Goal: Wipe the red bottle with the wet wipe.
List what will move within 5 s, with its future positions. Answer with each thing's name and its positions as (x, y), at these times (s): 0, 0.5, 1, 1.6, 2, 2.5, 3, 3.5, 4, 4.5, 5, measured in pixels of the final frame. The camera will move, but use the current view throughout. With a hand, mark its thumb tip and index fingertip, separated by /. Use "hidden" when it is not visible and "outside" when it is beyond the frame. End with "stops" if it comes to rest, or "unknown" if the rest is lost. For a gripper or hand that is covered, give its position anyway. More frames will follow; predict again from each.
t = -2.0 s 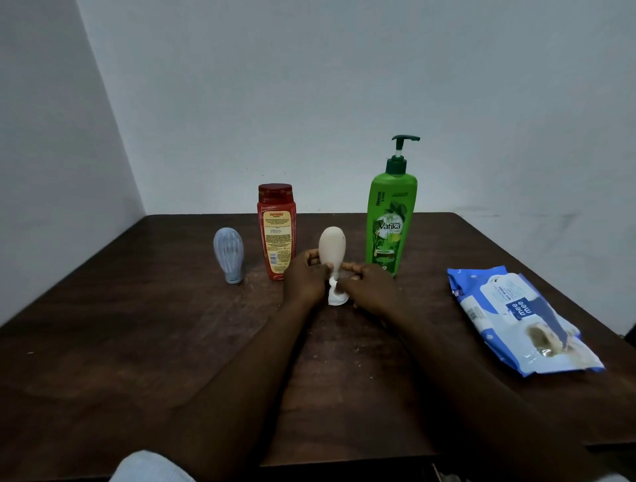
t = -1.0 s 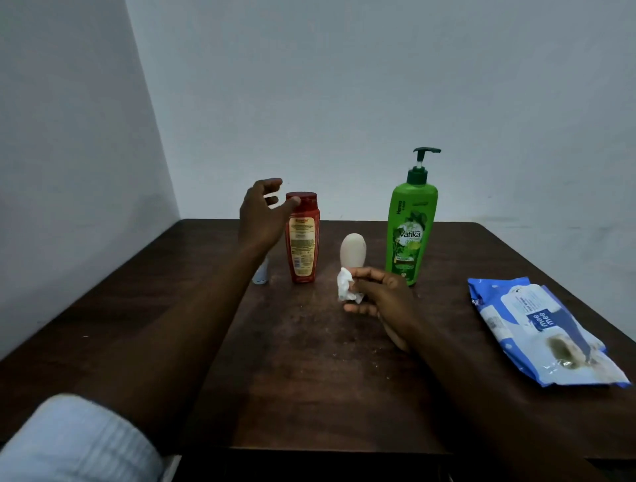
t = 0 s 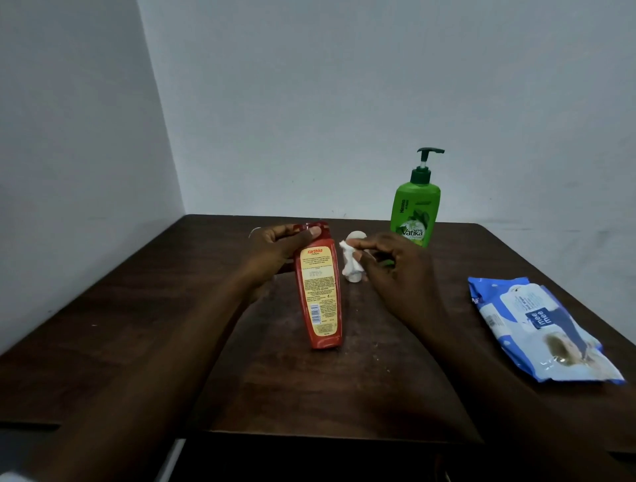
white wet wipe: (351, 259) (338, 253) (336, 337) (334, 332) (309, 249) (303, 244) (301, 260) (323, 344) (331, 346) (332, 337) (316, 314)
left hand: (314, 232)/(313, 235) (315, 236)/(319, 238) (308, 236)/(311, 240) (283, 231)/(308, 224) (293, 237)/(312, 225) (296, 239)/(311, 227) stops
right hand: (361, 252)/(353, 236) (343, 260)/(331, 250) (343, 346)/(332, 330) (342, 343)/(327, 327) (319, 250)/(308, 242) (309, 244)/(299, 239) (315, 272)/(300, 262) (330, 367)/(314, 348) (337, 356)/(323, 351) (331, 356)/(323, 341) (321, 333)/(310, 321)

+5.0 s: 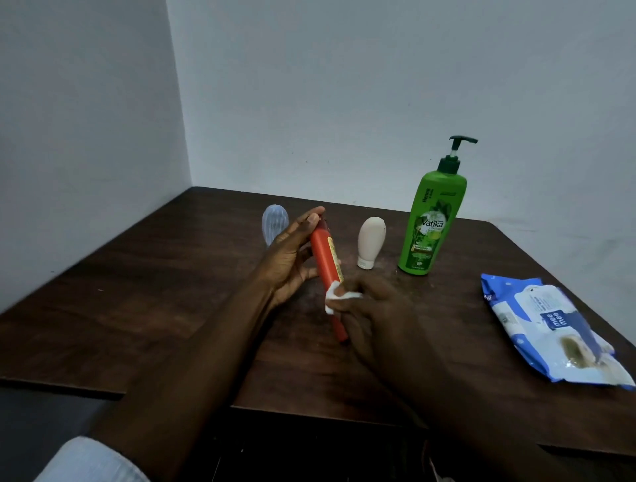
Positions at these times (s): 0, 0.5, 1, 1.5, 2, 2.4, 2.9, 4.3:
red shampoo bottle: (328, 273) (335, 282) (337, 282) (337, 283) (338, 282) (342, 278) (344, 283) (347, 275)
white wet wipe: (336, 297) (316, 236) (324, 231) (343, 257) (374, 324) (371, 305) (337, 219) (372, 329)
left hand: (321, 221)/(326, 212) (320, 218)/(326, 212) (322, 219)/(329, 221) (317, 225)/(326, 221) (312, 231)/(328, 219) (319, 227)/(329, 213) stops
right hand: (340, 317)/(329, 304) (317, 237)/(311, 232) (322, 234)/(316, 229) (341, 265)/(336, 254) (374, 340)/(364, 324) (370, 316)/(361, 301) (335, 227)/(331, 221) (377, 348)/(368, 342)

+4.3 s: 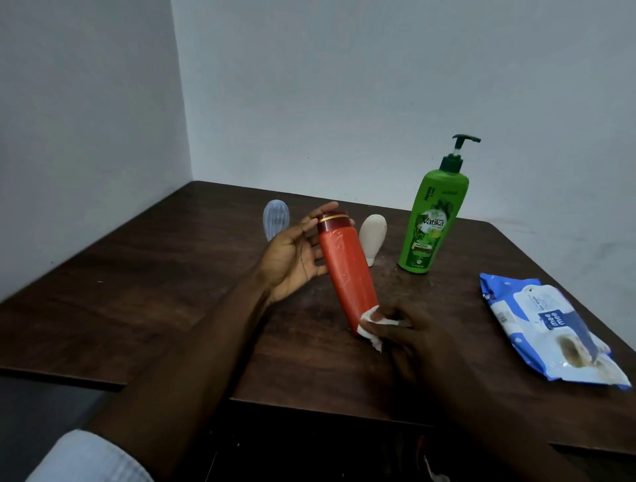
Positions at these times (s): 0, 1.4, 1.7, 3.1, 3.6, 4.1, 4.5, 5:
red shampoo bottle: (348, 272) (343, 275) (344, 274) (341, 283) (340, 273) (341, 273) (347, 285) (337, 277)
white wet wipe: (372, 326) (347, 293) (356, 326) (320, 240) (336, 281) (355, 328) (328, 258) (327, 232)
left hand: (320, 221)/(337, 208) (327, 223)/(333, 204) (329, 222)/(336, 206) (326, 221)/(336, 202) (328, 222)/(337, 205) (323, 213)/(340, 207) (326, 216)/(337, 207) (315, 206)/(329, 202)
right hand: (377, 344)/(368, 339) (368, 307)/(347, 291) (366, 336)/(344, 323) (331, 240)/(322, 232) unknown

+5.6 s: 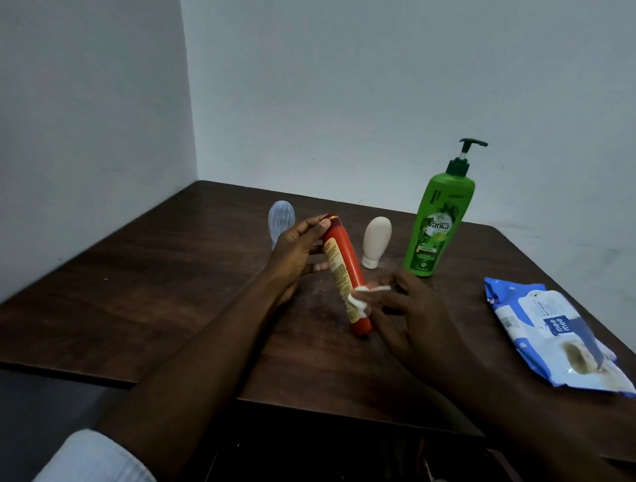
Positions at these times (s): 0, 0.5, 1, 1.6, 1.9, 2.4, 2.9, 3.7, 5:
red shampoo bottle: (345, 273) (348, 277) (345, 264) (350, 259) (348, 259) (340, 257) stops
white wet wipe: (362, 297) (373, 320) (376, 274) (410, 247) (402, 256) (365, 264) (374, 277) (359, 267) (372, 277)
left hand: (328, 222)/(333, 219) (360, 246)/(333, 220) (346, 234)/(329, 238) (342, 230)/(335, 242) (342, 231)/(334, 244) (338, 229)/(333, 246) (339, 231)/(334, 247) (333, 226)/(330, 244) (335, 228)/(330, 242)
right hand: (366, 310)/(354, 289) (380, 332)/(367, 310) (382, 285)/(384, 263) (418, 255)/(418, 235) (405, 265)/(411, 240) (379, 279)/(374, 259) (388, 288)/(377, 270) (373, 276)/(365, 257) (376, 278)/(374, 262)

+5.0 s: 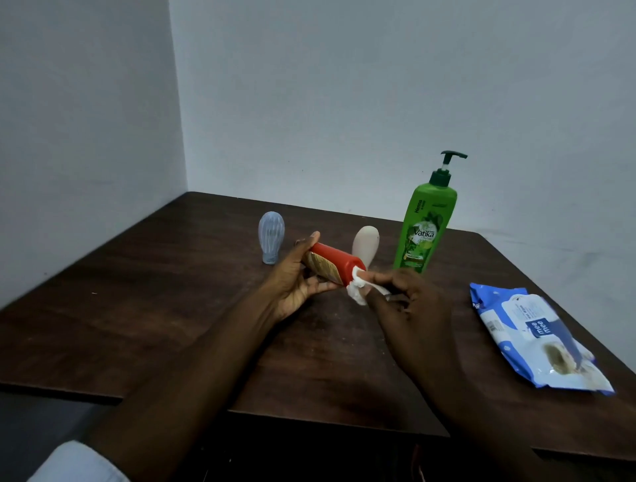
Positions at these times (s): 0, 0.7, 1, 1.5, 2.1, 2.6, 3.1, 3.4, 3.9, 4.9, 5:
red shampoo bottle: (332, 263) (335, 268) (338, 271) (342, 272) (348, 288) (351, 277) (350, 281) stops
white wet wipe: (360, 285) (383, 279) (364, 289) (354, 240) (346, 237) (367, 236) (348, 232) (371, 230) (348, 230) (365, 231) (352, 234)
left hand: (323, 238)/(319, 252) (327, 240)/(319, 247) (338, 242)/(326, 236) (341, 260)/(340, 245) (359, 269)/(351, 226) (372, 271)/(354, 222) (361, 274)/(351, 227) (351, 278)/(340, 240) (343, 275)/(337, 248) (348, 261)/(350, 235) (351, 260)/(350, 234)
right hand: (363, 286)/(361, 271) (385, 281)/(384, 266) (369, 293)/(361, 277) (356, 241)/(354, 227) (345, 237)/(338, 224) (375, 236)/(374, 222) (358, 235)/(352, 217) (377, 226)/(374, 215) (360, 229)/(355, 212) (372, 229)/(366, 216) (360, 234)/(354, 219)

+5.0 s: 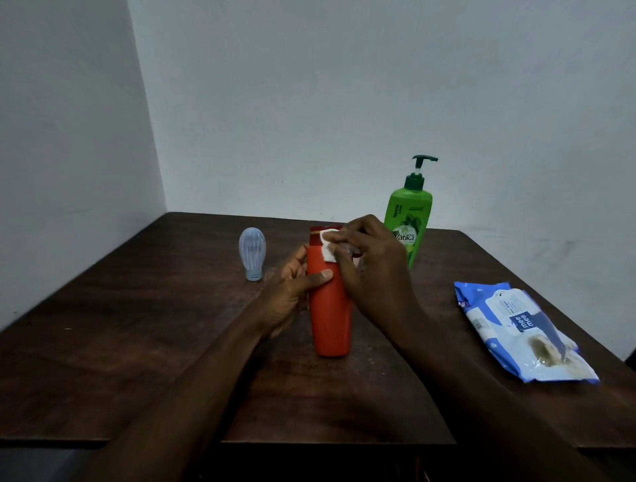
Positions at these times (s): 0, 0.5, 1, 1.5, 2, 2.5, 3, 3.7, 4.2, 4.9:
red shampoo bottle: (329, 292) (333, 291) (329, 292) (321, 299) (327, 299) (324, 304) (322, 296) (320, 289) (310, 282) (315, 284)
white wet wipe: (330, 245) (359, 238) (352, 232) (334, 247) (358, 248) (316, 238) (335, 241) (314, 342) (328, 248) (344, 303)
left hand: (332, 271)/(330, 244) (330, 270)/(328, 242) (325, 272)/(328, 241) (340, 276)/(346, 257) (325, 254)/(344, 264) (318, 252)/(345, 253) (306, 249)/(338, 253) (300, 250)/(337, 256) (295, 248)/(312, 242) (301, 302)/(302, 274)
right hand: (338, 245)/(330, 230) (368, 237)/(361, 224) (356, 232)/(356, 218) (344, 248)/(342, 229) (360, 245)/(359, 231) (326, 247)/(317, 232) (343, 249)/(337, 232) (312, 343)/(308, 329) (325, 248)/(324, 235) (326, 315)/(340, 294)

